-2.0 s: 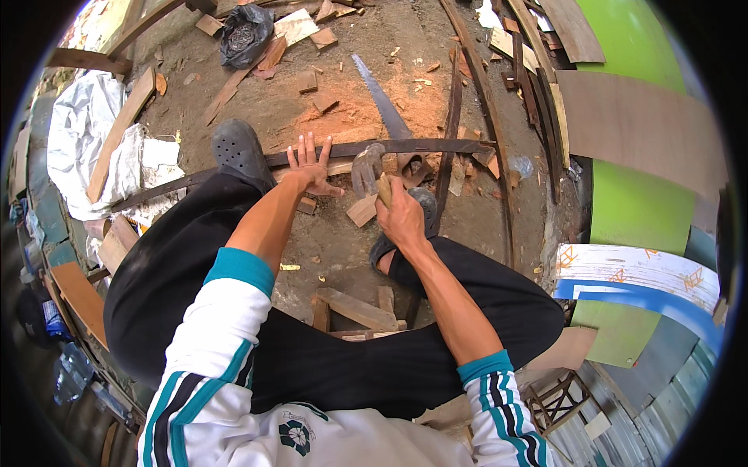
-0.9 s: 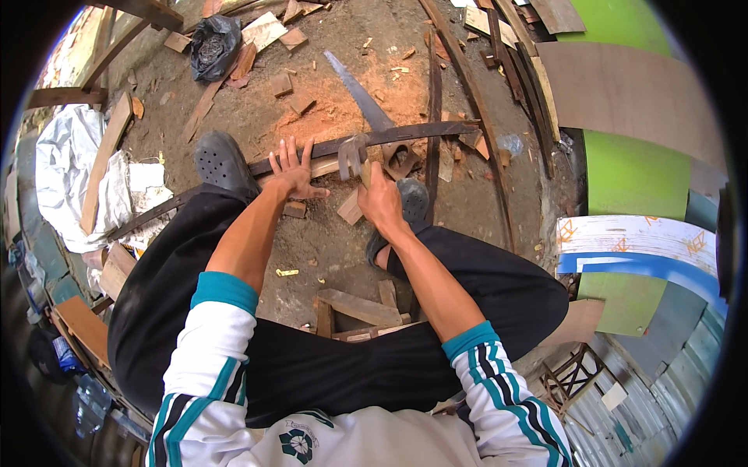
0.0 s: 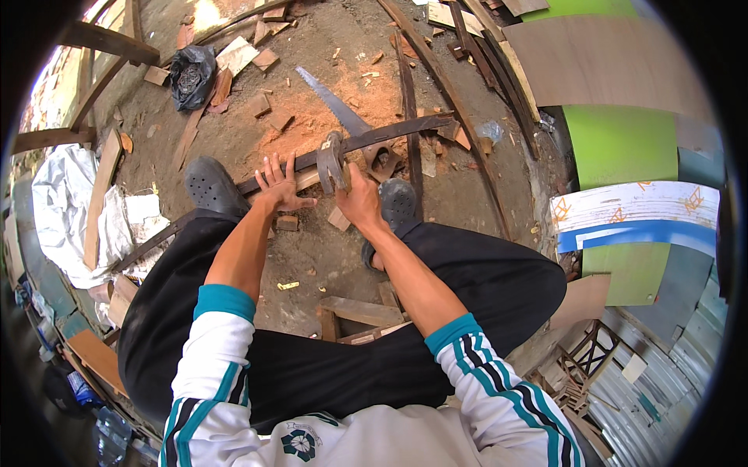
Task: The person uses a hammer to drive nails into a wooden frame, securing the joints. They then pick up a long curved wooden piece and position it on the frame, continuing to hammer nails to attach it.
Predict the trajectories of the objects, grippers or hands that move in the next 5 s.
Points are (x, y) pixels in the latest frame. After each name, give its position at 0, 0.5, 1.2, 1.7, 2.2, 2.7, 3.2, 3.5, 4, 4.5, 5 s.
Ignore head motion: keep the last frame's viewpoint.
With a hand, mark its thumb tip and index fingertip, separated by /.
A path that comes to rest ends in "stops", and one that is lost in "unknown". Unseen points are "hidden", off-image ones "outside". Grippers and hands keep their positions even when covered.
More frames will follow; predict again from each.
claw hammer with wooden handle: (344, 176) (350, 169) (331, 170) (393, 145) (368, 157) (389, 173) (359, 191) (334, 188) (348, 201) (342, 154) (371, 138)
long dark wooden strip: (277, 172) hidden hidden (277, 176) (257, 183) (277, 180) (224, 186) (167, 243) (172, 316) (146, 311) (128, 303)
right hand: (340, 186)/(347, 172) (346, 187)/(355, 171) (338, 184)/(344, 169) (389, 162)/(393, 155) (368, 178)/(369, 169) (401, 200)/(402, 199) (373, 212)/(375, 209) (340, 216)/(342, 198) (347, 228)/(343, 206) (331, 171)/(339, 169) (358, 148)/(362, 152)

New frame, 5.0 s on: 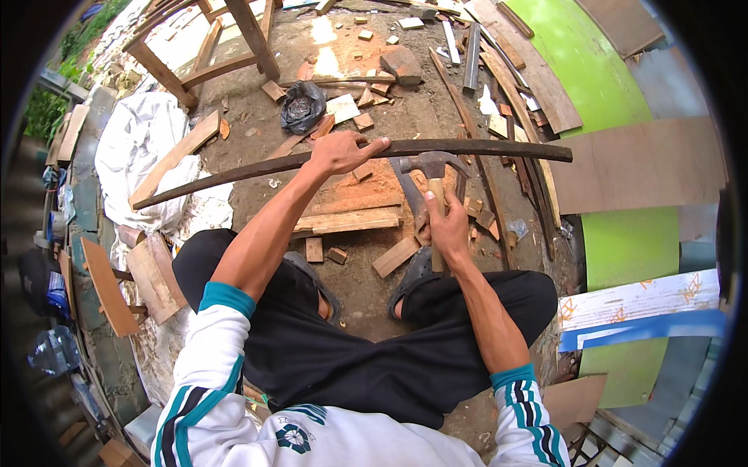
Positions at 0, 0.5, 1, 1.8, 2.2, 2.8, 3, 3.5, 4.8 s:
claw hammer with wooden handle: (437, 191) (451, 181) (457, 190) (428, 222) (423, 194) (422, 212) (418, 212) (403, 218) (419, 248)
long dark wooden strip: (348, 152) (283, 157) (236, 198) (323, 167) (332, 158) (397, 151) (397, 151) (397, 151) (319, 139)
left hand: (389, 145)/(363, 150) (350, 141)/(331, 148) (359, 168)/(320, 181) (373, 168)/(337, 191) (354, 167)/(320, 187) (386, 167)/(387, 181) (404, 170)/(402, 183) (393, 173)/(387, 182) (322, 161)/(315, 148)
right hand: (429, 194)/(428, 200) (443, 187)/(442, 185) (454, 189)/(461, 198) (429, 211)/(425, 226) (418, 201)/(432, 199) (426, 225)/(435, 213) (426, 226)/(433, 214) (417, 230)/(414, 220) (428, 256)/(431, 249)

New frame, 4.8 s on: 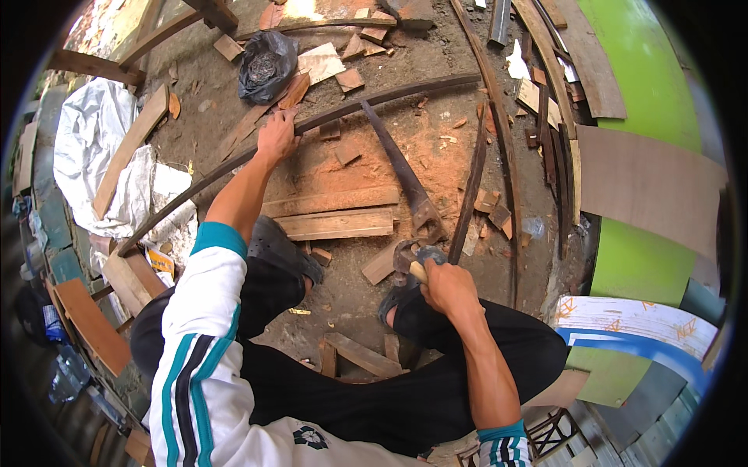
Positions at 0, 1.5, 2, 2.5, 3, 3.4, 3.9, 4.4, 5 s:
claw hammer with wooden handle: (418, 271) (447, 272) (450, 261) (447, 254) (446, 256) (439, 268) (453, 268) (455, 252) (450, 261)
long dark wooden strip: (280, 134) (300, 288) (301, 278) (267, 248) (257, 252) (253, 272) (272, 281) (287, 281) (312, 281)
left hand: (299, 135)/(289, 117) (301, 212)/(297, 193) (295, 206)/(291, 181) (255, 211)/(261, 198) (261, 233)/(251, 217) (298, 225)/(281, 204) (334, 221)/(325, 204) (342, 226)/(332, 205) (368, 217)/(358, 194)
right hand: (429, 284)/(434, 273) (441, 288)/(458, 277) (448, 279)/(455, 266) (442, 271)/(455, 261) (439, 268)/(454, 261) (429, 281)/(442, 273) (442, 281)/(456, 271) (443, 264)/(452, 258) (438, 268)/(448, 263)

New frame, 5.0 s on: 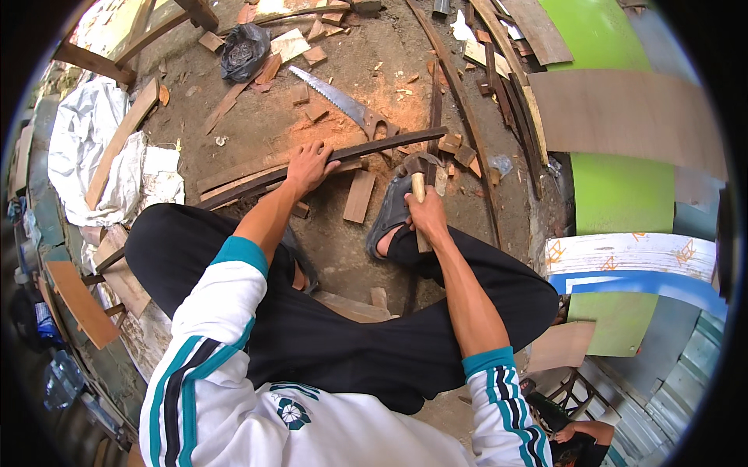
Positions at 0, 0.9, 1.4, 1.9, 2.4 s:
claw hammer with wooden handle: (418, 188) (400, 167) (403, 166) (404, 180) (406, 181)
right hand: (407, 193)/(417, 193) (391, 171)/(407, 169) (394, 171)/(409, 166) (392, 181)/(406, 175) (393, 183)/(406, 181)

